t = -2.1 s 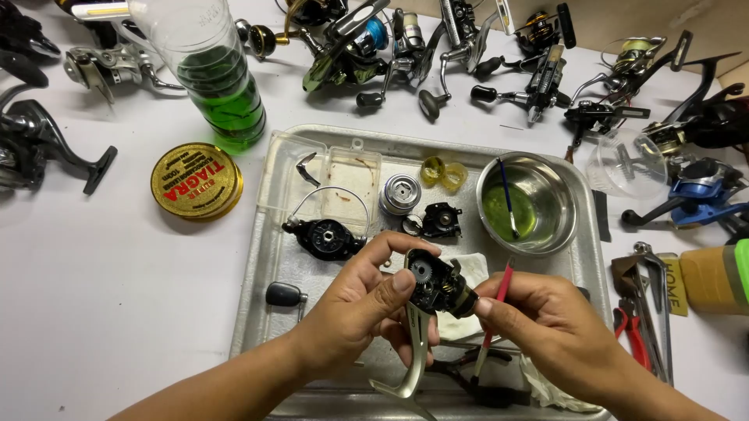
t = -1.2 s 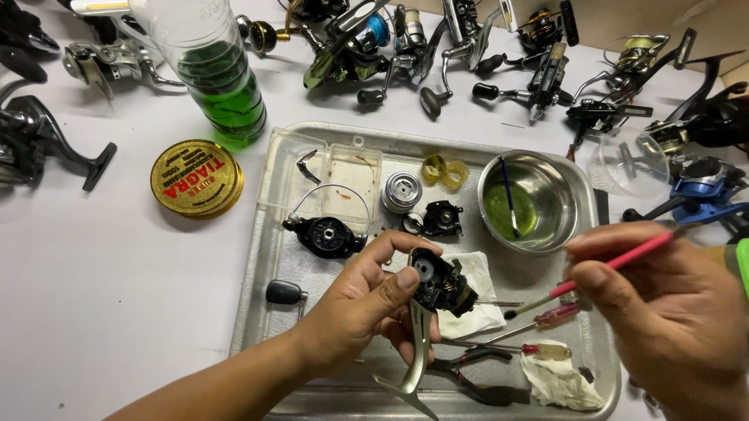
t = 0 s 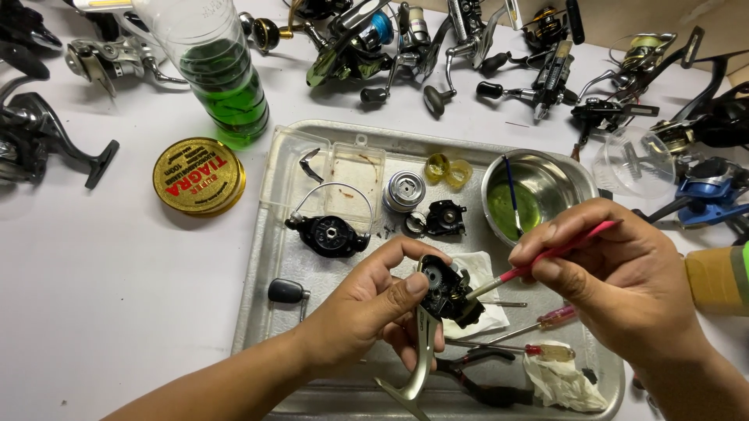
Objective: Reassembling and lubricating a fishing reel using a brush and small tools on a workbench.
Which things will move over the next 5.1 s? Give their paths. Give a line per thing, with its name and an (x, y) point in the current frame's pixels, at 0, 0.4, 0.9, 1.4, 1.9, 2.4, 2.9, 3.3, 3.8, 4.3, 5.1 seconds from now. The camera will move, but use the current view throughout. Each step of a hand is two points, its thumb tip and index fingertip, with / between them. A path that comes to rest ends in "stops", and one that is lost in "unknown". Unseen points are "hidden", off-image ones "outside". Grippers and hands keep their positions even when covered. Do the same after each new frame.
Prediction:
black open reel body with silver foot: (445, 292) (445, 293) (445, 293) (445, 292) (446, 294) (444, 303) (443, 302) (435, 281) (434, 273) (441, 283) (447, 292)
red-handled paintbrush: (538, 261) (537, 254) (545, 259) (531, 264) (632, 177) (419, 121) (390, 145) (402, 154) stops
left hand: (425, 283)/(442, 271) (425, 283)/(442, 271) (425, 282)/(444, 270) (425, 282)/(444, 270) (427, 285)/(444, 272) (430, 293)/(446, 280) (429, 288)/(446, 280) (415, 269)/(435, 258) (411, 264)/(428, 251) (424, 285)/(434, 264) (418, 278)/(437, 275)
right hand: (540, 269)/(549, 246) (543, 260)/(556, 240) (553, 270)/(568, 251) (528, 271)/(544, 252) (661, 159)/(651, 141) (403, 137)/(403, 107) (386, 156)/(383, 138) (469, 107)/(467, 104) (531, 264)/(517, 252) (486, 299)/(482, 284) (499, 292)/(489, 297)

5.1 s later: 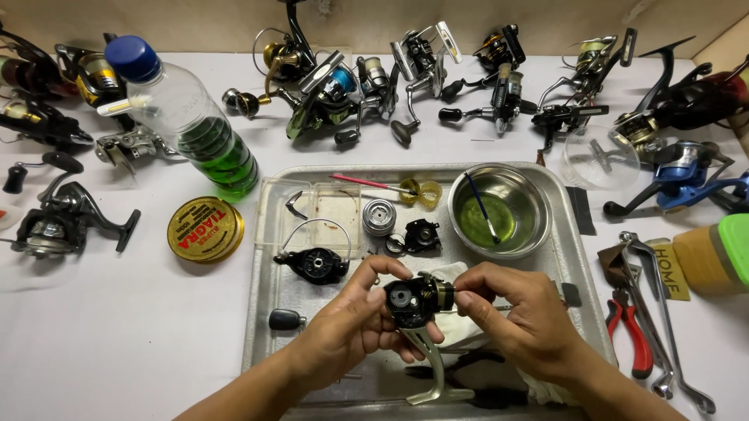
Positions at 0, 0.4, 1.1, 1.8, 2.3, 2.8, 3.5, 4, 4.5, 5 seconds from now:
black open reel body with silver foot: (413, 301) (406, 302) (423, 320) (402, 285) (396, 281) (396, 286) (402, 303) (408, 309) (420, 313) (431, 329)
left hand: (380, 291)/(404, 287) (378, 285)/(399, 283) (396, 331)/(429, 288) (385, 292)/(398, 264) (380, 290)/(392, 264) (380, 298)/(388, 268) (386, 297)/(394, 284) (390, 306)/(403, 286) (400, 325)/(404, 295) (418, 357)/(415, 304)
right hand: (459, 295)/(456, 301) (468, 295)/(454, 299) (482, 290)/(480, 250) (514, 247)/(520, 232) (479, 284)/(479, 276) (479, 279)/(478, 269) (477, 285)/(474, 272) stops

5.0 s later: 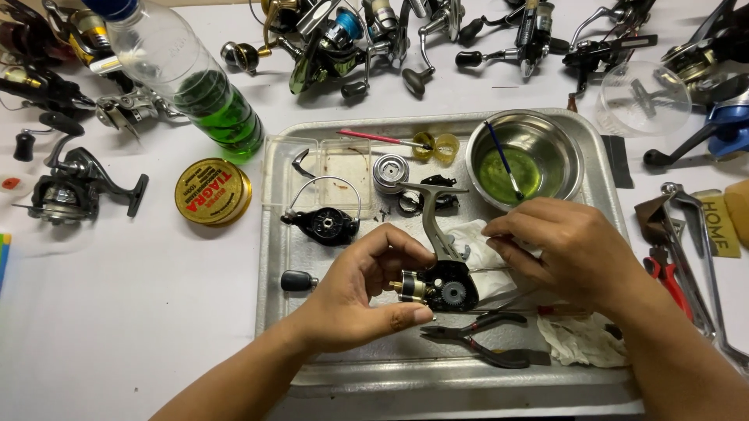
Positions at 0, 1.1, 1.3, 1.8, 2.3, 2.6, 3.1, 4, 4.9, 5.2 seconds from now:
black open reel body with silver foot: (445, 288) (445, 296) (445, 296) (445, 299) (446, 299) (446, 299) (429, 272) (434, 284) (423, 268) (407, 251)
small gray slider block: (465, 251) (465, 251) (465, 251) (465, 251) (465, 251) (465, 251) (465, 251) hidden (479, 265) (501, 248)
left hand: (430, 316)/(427, 262) (424, 318)/(420, 275) (424, 319)/(420, 276) (426, 321)/(422, 278) (426, 321)/(422, 278) (426, 321)/(422, 278) (419, 309)/(400, 260) (428, 324)/(413, 271) (427, 308)/(402, 259) (411, 291)/(376, 248)
right hand: (493, 243)/(491, 231) (495, 245)/(489, 231) (493, 244)/(490, 231) (494, 245)/(490, 232) (494, 245)/(490, 232) (494, 245)/(491, 232) (505, 238)/(502, 228) (480, 258)/(467, 251) (483, 268)/(492, 262) (507, 249)/(512, 247)

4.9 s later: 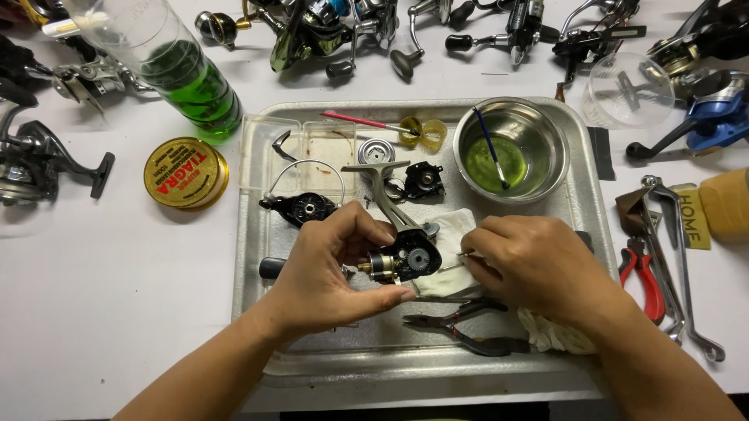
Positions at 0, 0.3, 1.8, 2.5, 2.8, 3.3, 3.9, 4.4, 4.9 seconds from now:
black open reel body with silver foot: (408, 257) (392, 239) (403, 285) stops
small gray slider block: (463, 255) (486, 238) (493, 253) (504, 304) (480, 380) (473, 272) hidden hidden hidden
small metal retaining plate: hidden (435, 261) (435, 261) (435, 261) (435, 261) (435, 261) hidden hidden (438, 303)
left hand: (411, 297)/(386, 247) (395, 280)/(360, 236) (402, 316)/(394, 268) (447, 394)/(448, 369) (464, 399)/(468, 372) (360, 367)/(378, 362) (348, 335)/(358, 334) (347, 317)/(354, 314) (387, 313)/(391, 296)
right hand: (468, 258)/(477, 252) (493, 239)/(497, 237) (496, 255)/(504, 252) (517, 330)/(509, 305) (502, 406)/(486, 385) (484, 274)/(487, 279) (466, 254)/(447, 258) (445, 259)/(460, 258) (441, 304)/(451, 318)

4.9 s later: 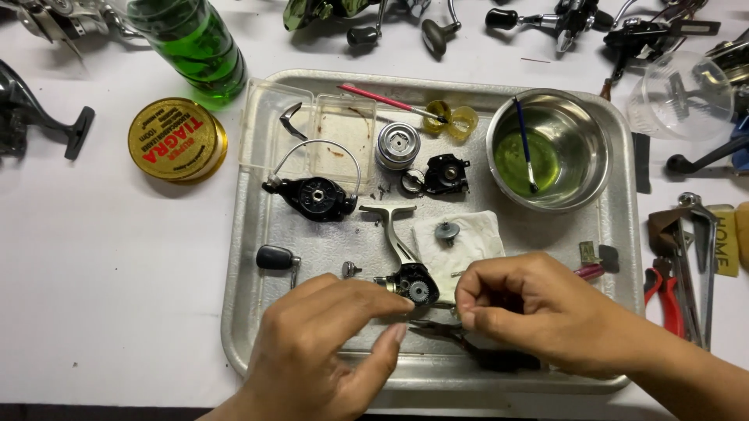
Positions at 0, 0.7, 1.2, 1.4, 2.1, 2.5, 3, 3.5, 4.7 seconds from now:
small metal retaining plate: (455, 313) (438, 343) (428, 284) (423, 280) (417, 276) (417, 275) (419, 276) hidden hidden
left hand: (404, 327)/(409, 308) (425, 344)/(428, 344) (409, 321)/(402, 286) (409, 333)/(401, 278) (404, 327)/(400, 279) (404, 315)/(395, 283) (401, 307)/(394, 282) (403, 312)/(404, 274) (410, 326)/(397, 277)
right hand: (458, 315)/(467, 331) (442, 347)/(448, 358) (438, 285)/(448, 283) (432, 279)/(445, 279) (425, 272)/(441, 277) (424, 274)/(444, 279) (427, 275)/(439, 276) (421, 305)/(430, 272) (419, 303)/(426, 277)

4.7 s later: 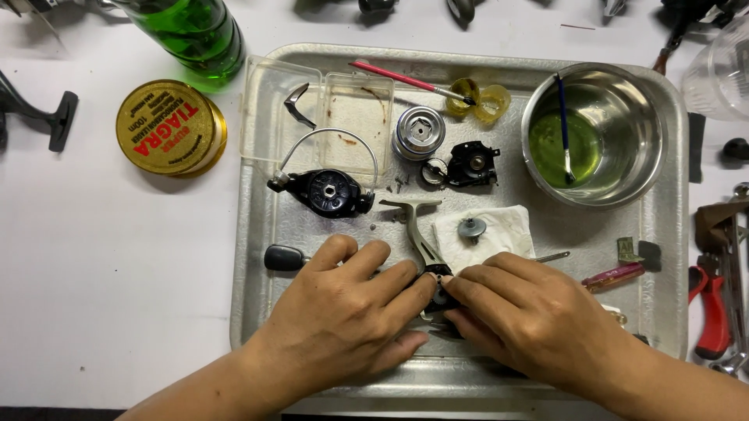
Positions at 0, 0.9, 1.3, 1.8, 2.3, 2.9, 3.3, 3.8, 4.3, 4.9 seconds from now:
black open reel body with silver foot: (435, 290) (439, 291) (451, 296) (476, 268) (460, 265) (459, 269) (459, 270) (458, 265) (389, 225) (322, 202)
left hand: (432, 334)/(419, 282) (440, 317)/(427, 279) (456, 332)/(437, 281) (457, 275)/(416, 183) (459, 262)/(457, 242) (466, 277)/(441, 272) (466, 278)/(441, 275) (442, 235)/(466, 224) (361, 198)/(387, 152) (282, 168)/(321, 135)
right hand: (443, 309)/(450, 281) (451, 315)/(452, 264) (472, 290)/(453, 266) (495, 255)/(477, 236) (478, 269)/(466, 244) (475, 280)/(479, 266) (475, 277)/(479, 270) (522, 250)/(502, 236) (460, 285)/(479, 291) (456, 282)/(458, 265)

